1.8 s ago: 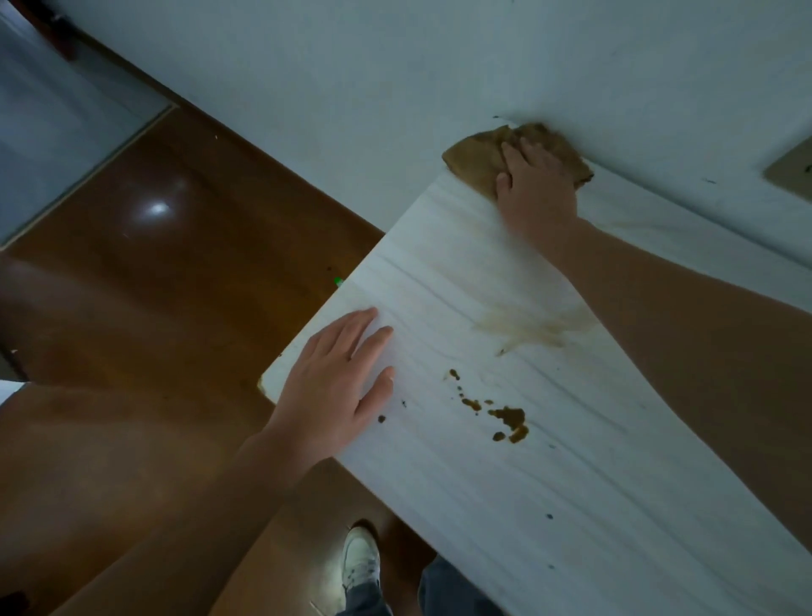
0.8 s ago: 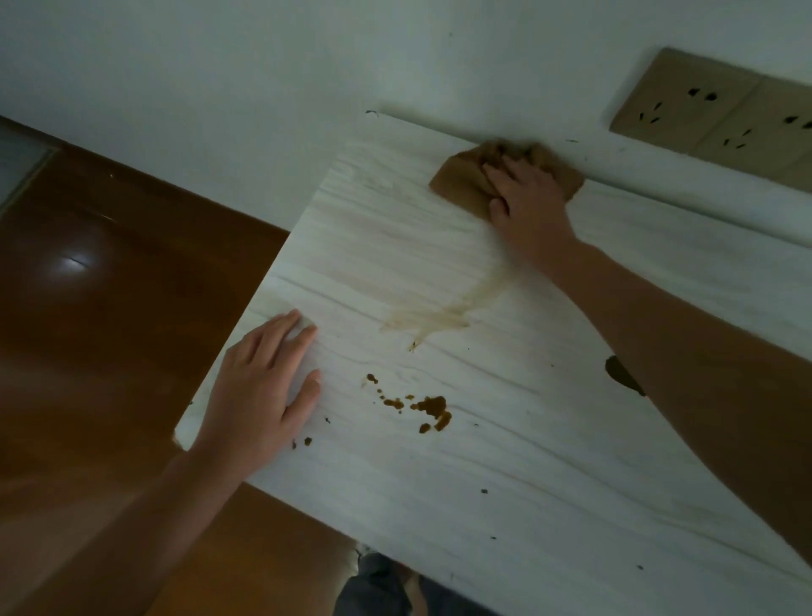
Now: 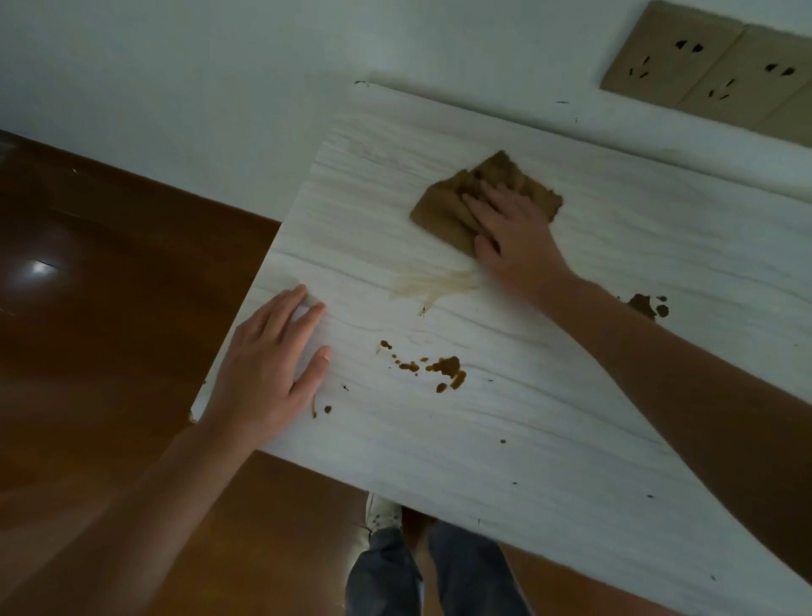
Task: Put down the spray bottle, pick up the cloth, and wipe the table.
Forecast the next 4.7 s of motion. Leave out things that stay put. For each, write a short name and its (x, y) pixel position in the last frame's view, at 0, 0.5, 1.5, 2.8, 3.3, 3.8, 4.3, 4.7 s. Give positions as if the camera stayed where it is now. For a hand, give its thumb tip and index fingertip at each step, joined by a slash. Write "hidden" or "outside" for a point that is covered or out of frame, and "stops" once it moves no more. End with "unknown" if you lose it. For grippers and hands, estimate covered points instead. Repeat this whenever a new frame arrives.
brown cloth: (483, 203) (463, 200) (314, 344) (499, 283) (457, 293) (539, 329) (513, 314) (572, 182)
left hand: (326, 348)/(320, 306) (281, 395)/(280, 359) (251, 413)/(254, 383) (365, 404)/(350, 355) (375, 405)/(355, 358) (437, 374)/(419, 332) (432, 378)/(419, 336) (431, 378)/(417, 336)
right hand: (480, 237)/(472, 203) (461, 227)/(457, 191) (322, 395)/(291, 360) (508, 322)/(503, 276) (480, 314)/(460, 284) (556, 353)/(528, 321) (522, 356)/(489, 325) (560, 197)/(555, 167)

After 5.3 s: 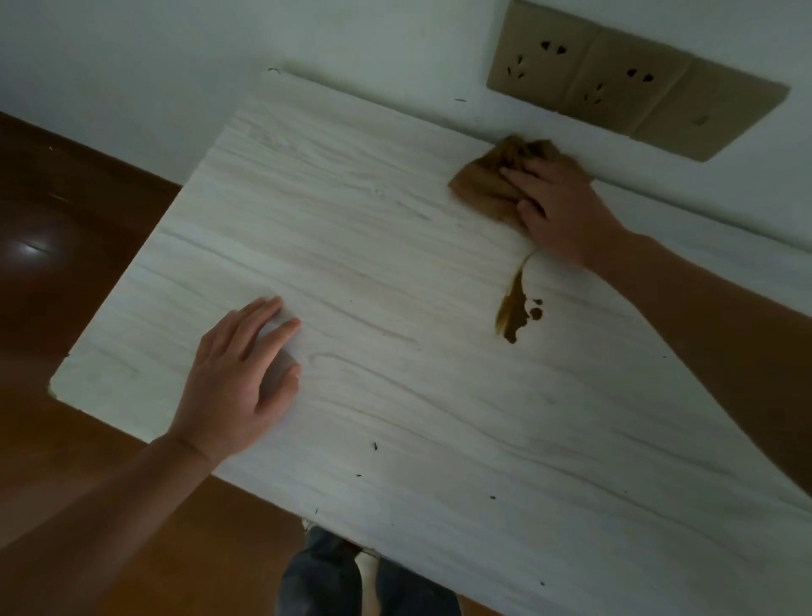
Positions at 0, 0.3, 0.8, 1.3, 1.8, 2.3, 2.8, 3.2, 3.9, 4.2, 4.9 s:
brown cloth: (511, 180) (475, 282) (506, 195) (569, 197) (569, 227) (441, 395) (550, 349) (526, 379) (462, 356) (428, 295) (444, 323)
left hand: (295, 368)/(293, 324) (296, 367)/(293, 324) (298, 367)/(294, 324) (296, 367)/(293, 325) (296, 367)/(293, 325) (295, 367)/(294, 325) (294, 371)/(291, 323) (295, 370)/(291, 321) (294, 368)/(291, 322) (295, 365)/(292, 322) (260, 365)/(263, 321)
right hand: (522, 204)/(510, 174) (485, 320)/(459, 288) (498, 225)/(485, 194) (561, 208)/(565, 178) (577, 255)/(570, 217) (453, 441)/(422, 400) (547, 390)/(541, 347) (551, 420)/(539, 368) (476, 399)/(471, 350) (418, 324)/(416, 288) (435, 351)/(436, 307)

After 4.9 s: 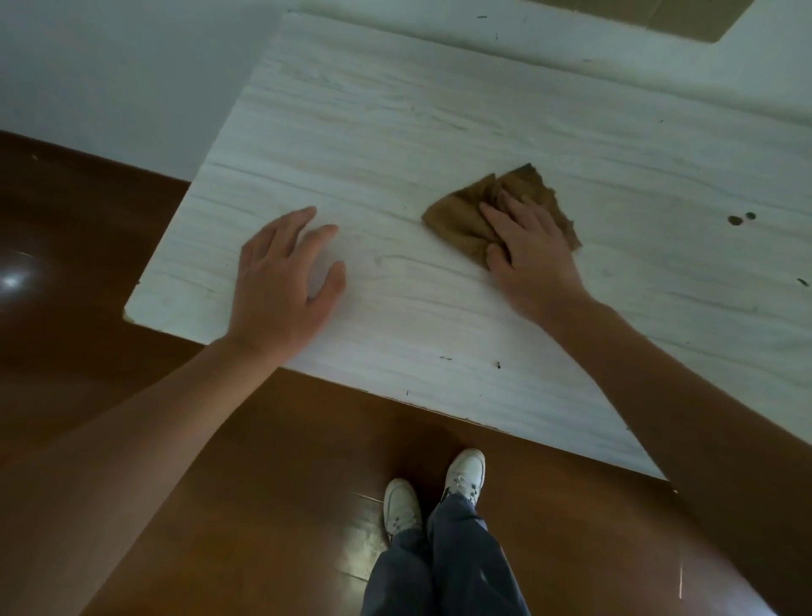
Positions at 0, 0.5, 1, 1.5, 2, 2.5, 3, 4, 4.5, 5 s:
brown cloth: (497, 216) (534, 248) (534, 194) (567, 279) (449, 361) (429, 373) (435, 311) (569, 401) (713, 337) (635, 280)
left hand: (336, 263)/(328, 228) (333, 298)/(326, 260) (332, 298)/(324, 259) (332, 296)/(324, 258) (329, 296)/(324, 258) (330, 298)/(323, 260) (331, 299)/(324, 263) (507, 347)/(496, 310) (588, 321)/(566, 280) (572, 291)/(549, 256)
right hand: (493, 242)/(486, 204) (560, 279)/(538, 248) (531, 227)/(517, 193) (583, 315)/(564, 272) (472, 389)/(454, 348) (438, 417)/(414, 379) (423, 350)/(412, 307) (571, 446)/(549, 399) (704, 374)/(683, 333) (653, 311)/(618, 280)

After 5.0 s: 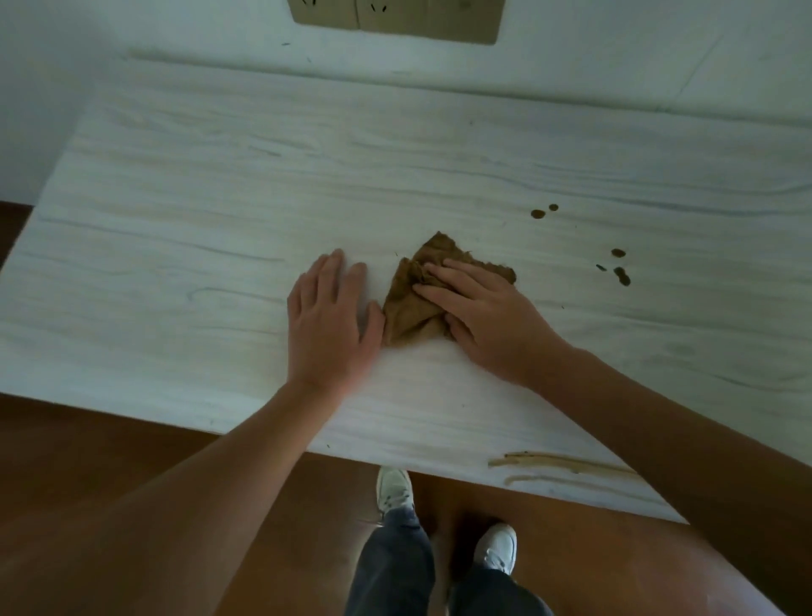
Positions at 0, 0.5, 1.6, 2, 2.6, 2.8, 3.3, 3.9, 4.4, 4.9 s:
brown cloth: (435, 285) (408, 218) (475, 116) (404, 122) (520, 177) (514, 178) (542, 123) (530, 161) (519, 172) (530, 148)
right hand: (450, 313)/(425, 285) (425, 247)/(399, 223) (489, 133)/(463, 118) (431, 135)/(406, 114) (542, 200)/(521, 173) (528, 202)/(504, 170) (559, 143)/(541, 115) (550, 183)/(541, 145) (537, 190)/(518, 157) (538, 159)/(530, 122)

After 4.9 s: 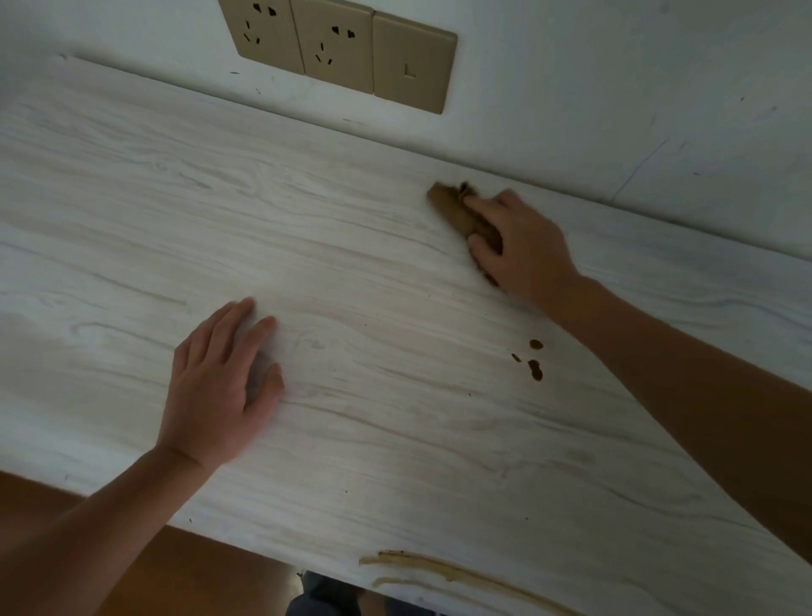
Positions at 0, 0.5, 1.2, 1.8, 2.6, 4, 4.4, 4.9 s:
brown cloth: (467, 222) (431, 316) (461, 253) (478, 241) (490, 201) (501, 290) (485, 358) (527, 270)
left hand: (276, 367)/(266, 324) (274, 368)/(266, 323) (276, 366)/(267, 323) (276, 367)/(267, 324) (274, 367)/(267, 322) (274, 369)/(267, 323) (285, 378)/(272, 332) (370, 431)/(365, 380)
right hand: (472, 235)/(470, 195) (438, 320)/(420, 280) (468, 273)/(459, 241) (513, 244)/(494, 221) (501, 205)/(503, 184) (510, 294)/(504, 264) (492, 377)/(484, 346) (532, 277)/(531, 255)

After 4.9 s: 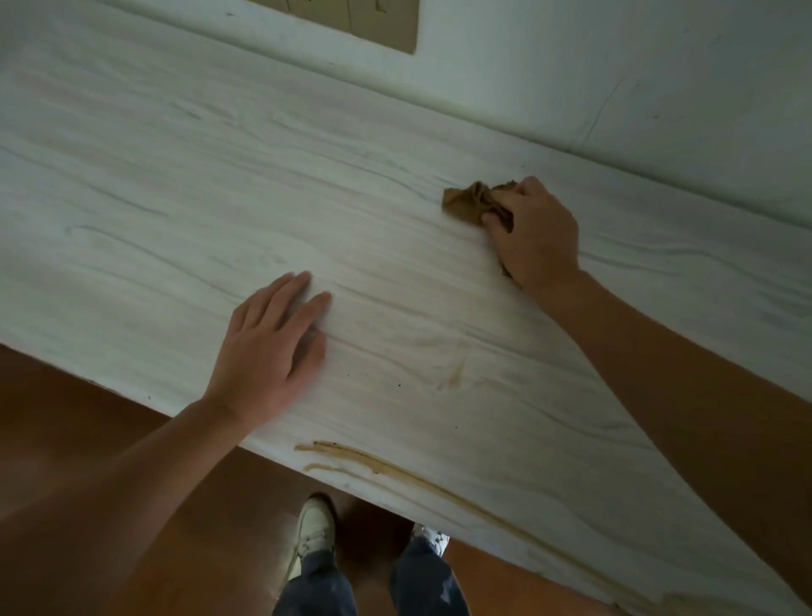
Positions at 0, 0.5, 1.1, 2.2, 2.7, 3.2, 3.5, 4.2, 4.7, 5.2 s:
brown cloth: (485, 207) (474, 245) (492, 216) (532, 200) (403, 427) (353, 379) (261, 374) (241, 385) (242, 383) (482, 466)
left hand: (319, 337)/(322, 296) (320, 337)/(322, 298) (320, 338)/(321, 299) (319, 337)/(321, 296) (319, 337)/(320, 295) (216, 340)/(234, 311) (121, 339)/(142, 305) (126, 340)/(144, 305) (151, 354)/(160, 315) (303, 400)/(317, 365)
right hand: (487, 212)/(490, 194) (482, 252)/(471, 231) (502, 223)/(493, 202) (539, 197)/(547, 180) (428, 453)/(417, 419) (358, 390)/(365, 353) (268, 383)/(263, 348) (246, 397)/(246, 363) (248, 395)/(254, 363) (482, 482)/(502, 453)

